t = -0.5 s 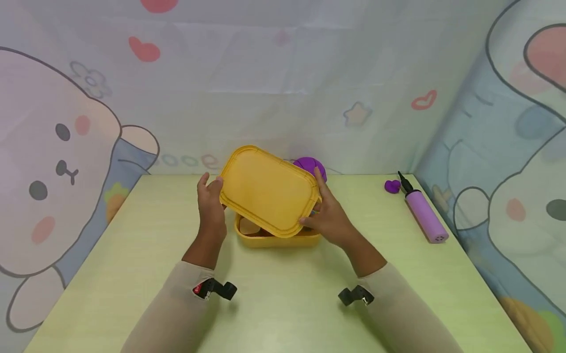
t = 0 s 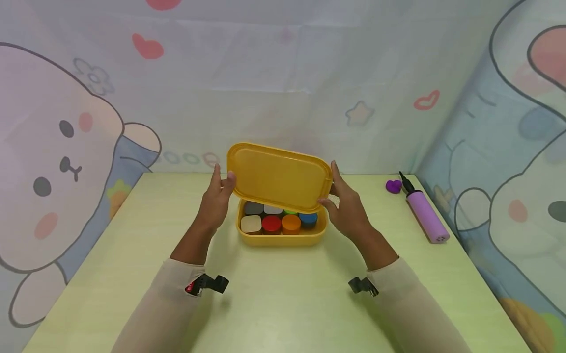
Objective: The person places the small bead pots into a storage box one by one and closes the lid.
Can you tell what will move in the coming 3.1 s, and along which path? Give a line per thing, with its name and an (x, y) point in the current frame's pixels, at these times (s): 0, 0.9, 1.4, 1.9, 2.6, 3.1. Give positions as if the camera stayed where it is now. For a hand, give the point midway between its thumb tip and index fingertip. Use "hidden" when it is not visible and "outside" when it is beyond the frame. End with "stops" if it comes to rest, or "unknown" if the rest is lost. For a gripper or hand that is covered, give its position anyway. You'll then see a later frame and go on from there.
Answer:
yellow plastic lid: (279, 177) (282, 185) (282, 194) (283, 202) (283, 209) (283, 212)
left hand: (228, 167) (233, 185) (238, 194) (243, 202) (246, 210) (245, 213)
right hand: (321, 181) (322, 182) (321, 190) (318, 201) (314, 215) (312, 218)

